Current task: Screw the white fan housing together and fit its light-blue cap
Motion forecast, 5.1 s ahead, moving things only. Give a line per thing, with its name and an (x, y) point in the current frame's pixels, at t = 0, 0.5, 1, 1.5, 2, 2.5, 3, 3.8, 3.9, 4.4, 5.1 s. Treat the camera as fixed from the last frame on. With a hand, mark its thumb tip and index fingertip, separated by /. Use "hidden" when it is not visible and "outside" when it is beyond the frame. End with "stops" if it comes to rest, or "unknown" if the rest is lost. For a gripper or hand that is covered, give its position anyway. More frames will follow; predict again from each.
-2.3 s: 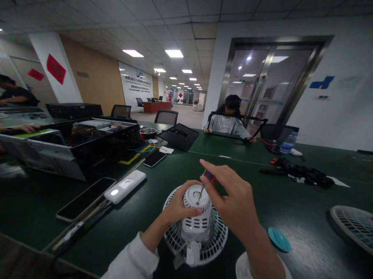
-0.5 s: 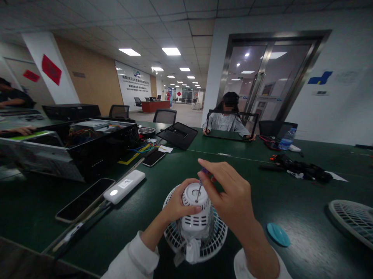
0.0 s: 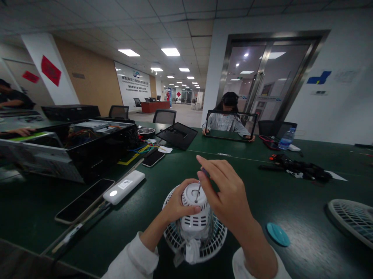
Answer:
white desk fan: (195, 221) (195, 221) (195, 221) (223, 222) (235, 226) (234, 225) stops
small purple-handled screwdriver: (200, 182) (202, 184) (201, 183) (241, 188) (262, 192) stops
left hand: (201, 209)/(198, 183) (201, 209)/(198, 181) (201, 209)/(198, 183) (234, 211)/(229, 187) (245, 209)/(240, 186) (246, 216)/(238, 187) stops
right hand: (201, 173)/(195, 159) (199, 174)/(193, 162) (201, 173)/(195, 160) (243, 180)/(237, 174) (267, 180)/(263, 178) (260, 182)/(255, 177) (258, 181)/(260, 183) (257, 177)/(264, 185) (256, 176)/(258, 181) (258, 178)/(261, 183) (261, 182)/(259, 184)

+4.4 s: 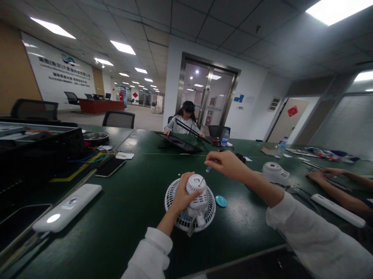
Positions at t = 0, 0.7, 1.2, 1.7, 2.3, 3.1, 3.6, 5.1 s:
right hand: (205, 163)/(208, 166) (207, 164)/(207, 167) (207, 164)/(210, 167) (210, 166)/(205, 165) (204, 163)/(202, 161) (206, 161)/(198, 157) (202, 162)/(199, 159) (204, 164)/(209, 160)

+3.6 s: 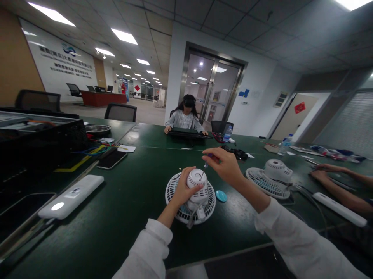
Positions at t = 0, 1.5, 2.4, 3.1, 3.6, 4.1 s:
small purple-handled screwdriver: (205, 167) (208, 162) (231, 182) (226, 186) hidden hidden
light-blue round cap: (221, 196) (221, 196) (221, 196) (220, 191) (199, 174) (199, 173)
right hand: (204, 157)/(201, 155) (205, 159)/(211, 156) (229, 179)/(229, 179) (222, 190)/(220, 192) (199, 175)/(194, 173) (199, 174)/(197, 174)

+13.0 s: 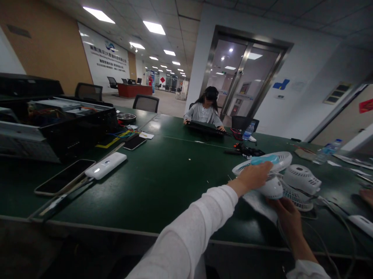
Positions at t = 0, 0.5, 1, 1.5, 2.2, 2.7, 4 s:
white desk fan: (265, 174) (261, 175) (248, 158) (168, 185) (171, 189) stops
light-blue round cap: hidden hidden (268, 196) (225, 192) (220, 189) stops
left hand: (268, 176)/(272, 168) (262, 174)/(266, 166) (235, 152)/(227, 147) (150, 179)/(149, 176) unknown

